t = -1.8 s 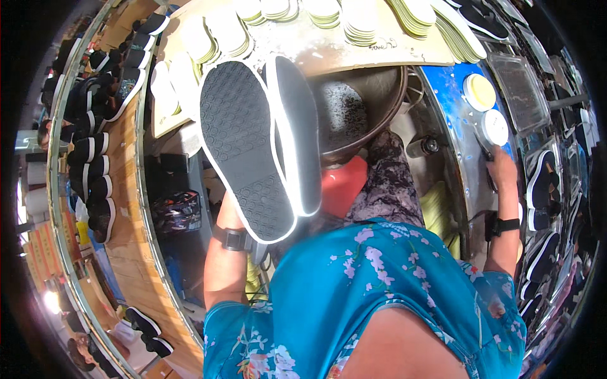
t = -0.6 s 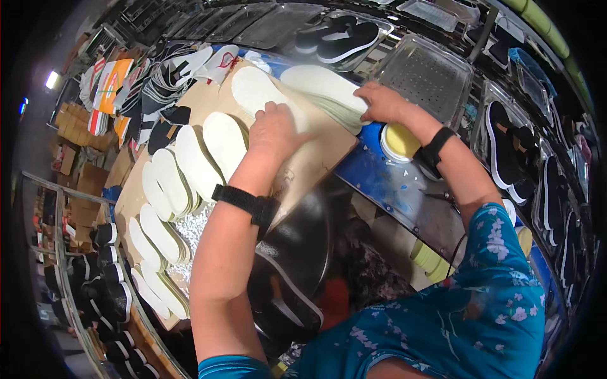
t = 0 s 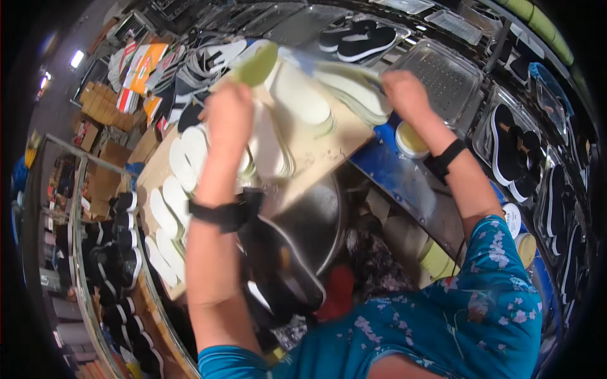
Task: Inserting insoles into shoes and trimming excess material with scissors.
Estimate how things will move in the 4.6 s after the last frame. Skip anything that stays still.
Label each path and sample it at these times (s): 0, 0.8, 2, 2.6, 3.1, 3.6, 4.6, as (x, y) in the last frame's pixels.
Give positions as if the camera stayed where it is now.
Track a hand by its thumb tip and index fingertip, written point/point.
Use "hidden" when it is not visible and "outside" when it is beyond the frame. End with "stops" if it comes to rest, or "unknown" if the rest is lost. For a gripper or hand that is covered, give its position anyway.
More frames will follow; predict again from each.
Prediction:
pair of black slip-on shoes with tan patches: (280, 270) (280, 270) (263, 269) (272, 257) (263, 268) (112, 215) hidden
pair of plain black slip-on shoes: (358, 40) (358, 40) (358, 40) (358, 40) (358, 40) (358, 40) (315, 34)
white insole with green underside: (252, 68) (255, 356) (255, 301) (253, 284) (231, 297) hidden hidden
white insole with green underside: (346, 74) (258, 364) (272, 313) (279, 278) (249, 296) hidden hidden
left hand: (242, 89)/(237, 99) (260, 378)/(253, 369) (259, 317)/(255, 303) (273, 306)/(269, 292) (278, 307)/(260, 308) (112, 222)/(105, 226) (285, 293)/(284, 290)
right hand: (389, 88)/(385, 83) (325, 354)/(306, 348) (316, 309)/(299, 309) (311, 293)/(314, 288) outside (235, 210)/(224, 204) (315, 38)/(309, 32)

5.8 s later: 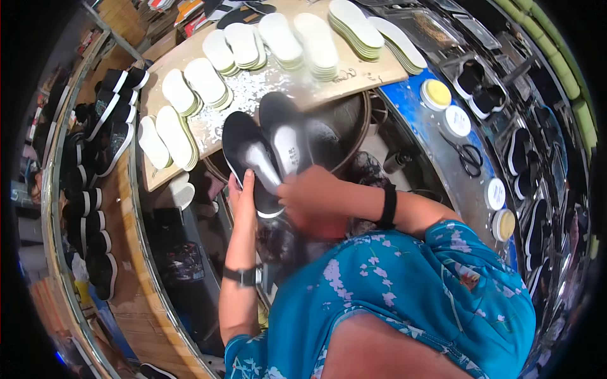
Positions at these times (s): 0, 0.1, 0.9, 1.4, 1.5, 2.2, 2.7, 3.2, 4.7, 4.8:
pair of plain black slip-on shoes: (267, 152) (270, 152) (271, 154) (268, 156) (269, 157) (261, 163) (262, 217) (256, 207) (159, 255) (154, 268)
black-handled scissors: (465, 154) (465, 154) (459, 156) (456, 149) (440, 146) (370, 150) (337, 174) (346, 204) (307, 218) (302, 220)
left hand: (247, 172)/(237, 168) (254, 174)/(234, 171) (243, 142)/(246, 164) (278, 147)/(260, 172) (260, 148)/(257, 171) (248, 183)/(242, 190) (234, 240)/(237, 220) (229, 233)/(230, 215) (161, 275)/(164, 279) (152, 287)/(153, 292)
right hand: (289, 208)/(290, 199) (300, 207)/(293, 194) (474, 167)/(471, 149) (450, 170)/(457, 144) (436, 165)/(439, 137) (358, 156)/(348, 149) (331, 189)/(320, 158) (350, 215)/(339, 183) (334, 208)/(325, 187) (330, 208)/(321, 188)

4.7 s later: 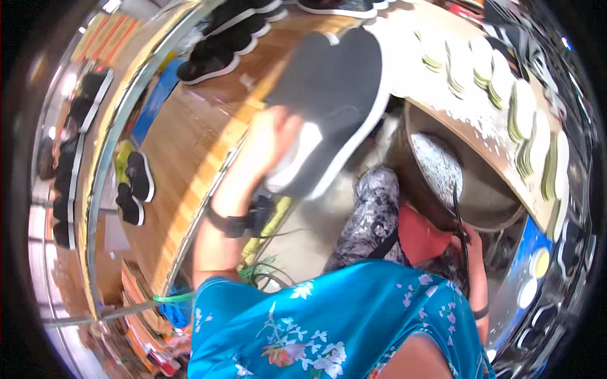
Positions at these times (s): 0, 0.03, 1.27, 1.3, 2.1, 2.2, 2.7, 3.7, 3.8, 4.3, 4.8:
pair of plain black slip-on shoes: (324, 106) (301, 107) hidden hidden hidden hidden hidden hidden hidden hidden hidden
pair of embroidered black slip-on shoes: hidden hidden (574, 228) (574, 227) (531, 182) (494, 178) (526, 195) (456, 168) (451, 172) (444, 187) (451, 198)
black-handled scissors: (461, 229) (459, 227) hidden hidden (429, 209) (412, 191) (518, 216) (475, 220) (471, 205) (470, 193) (479, 215)
left hand: (302, 119)/(293, 124) (273, 115)/(263, 120) (416, 189)/(413, 188) (417, 189)/(414, 188) (440, 134)/(460, 155) (415, 137)/(435, 155) (478, 194)/(473, 191) (397, 165)/(401, 172) (396, 169)/(401, 176) (398, 171)/(400, 179) (398, 177)/(399, 185)
right hand: (450, 240)/(456, 222) (449, 238)/(455, 218) (571, 215)/(579, 212) (572, 217)/(580, 216) (449, 217)/(466, 187) (427, 208)/(443, 178) (491, 215)/(517, 203) (466, 219)/(471, 203) (461, 209)/(468, 193) (457, 202)/(468, 188) (472, 212)/(482, 199)

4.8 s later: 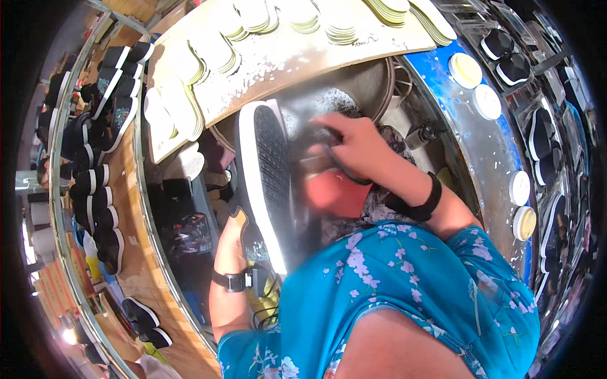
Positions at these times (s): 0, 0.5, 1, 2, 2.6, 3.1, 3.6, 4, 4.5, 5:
pair of embroidered black slip-on shoes: (266, 185) (257, 156) (272, 128) (261, 134) stops
black-handled scissors: (327, 142) (479, 152) (499, 162) stops
round yellow sponge: (466, 69) (466, 69) (466, 69) (371, 59) (278, 84) (275, 83) (280, 87) (281, 82) (295, 68) (285, 85)
left hand: (239, 204)/(259, 196) (231, 164)/(234, 156) (278, 150)/(260, 152) (274, 142)/(276, 134) (273, 141)/(275, 131) (274, 143)/(275, 132) (278, 144)/(275, 133) (279, 142)/(276, 130) stops
right hand: (318, 150)/(320, 123) (479, 167)/(486, 149) (480, 105)/(479, 100) (384, 59)/(378, 53) (289, 103)/(289, 102) (294, 105)/(290, 107) (293, 106)/(292, 106) (295, 96)/(293, 98) (316, 58)/(312, 58) (290, 101)/(283, 84)

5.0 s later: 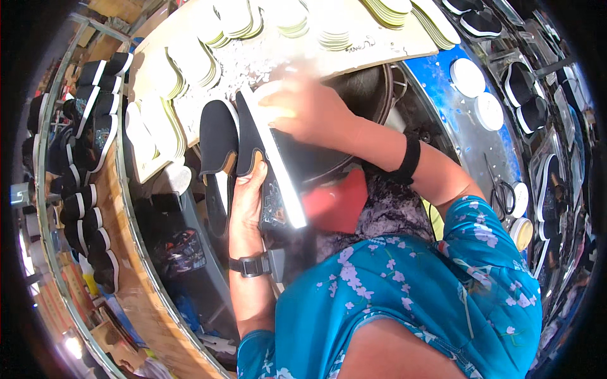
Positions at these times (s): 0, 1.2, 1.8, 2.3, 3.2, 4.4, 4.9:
pair of embroidered black slip-on shoes: (247, 159) (245, 162) (246, 164) (260, 160) (257, 166) stops
black-handled scissors: (500, 191) (500, 191) (500, 191) (500, 191) (499, 187) (385, 167) (346, 161)
round yellow sponge: (270, 102) (273, 140) (281, 160) (469, 77) (477, 90) stops
left hand: (264, 164)/(267, 152) (267, 163)/(265, 148) (266, 158)/(268, 147) (270, 157)/(273, 153) (302, 159)/(290, 149) (291, 147)/(286, 155) (290, 150)/(284, 155)
right hand: (277, 121)/(268, 102) (279, 151)/(284, 149) (296, 190)/(301, 185) (460, 86)/(458, 84) (500, 189)/(506, 179) (381, 173)/(380, 149) (355, 166)/(355, 154)

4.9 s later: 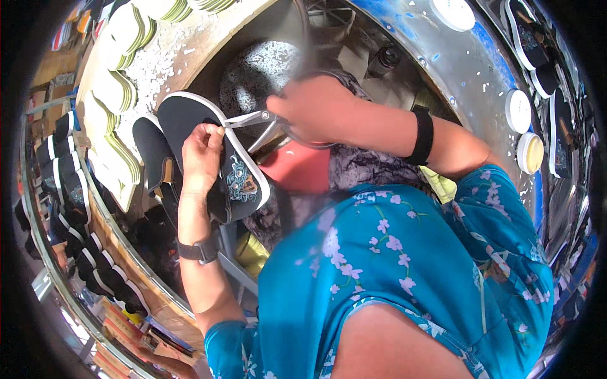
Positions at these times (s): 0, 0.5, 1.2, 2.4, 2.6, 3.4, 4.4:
pair of embroidered black slip-on shoes: (199, 159) (199, 159) (199, 159) (196, 162) (197, 162) (191, 165) (182, 218)
left hand: (222, 128)/(220, 134) (222, 131)/(220, 137) (221, 132)/(218, 139) (223, 130)/(221, 137) (225, 128)/(222, 134) (179, 214)/(166, 208) (194, 240)/(199, 223)
right hand: (290, 120)/(286, 107) (292, 119)/(288, 110) (298, 127)/(294, 116) (295, 126)/(293, 118) (291, 134)/(285, 120) (237, 144)/(242, 116) (222, 164)/(204, 122)

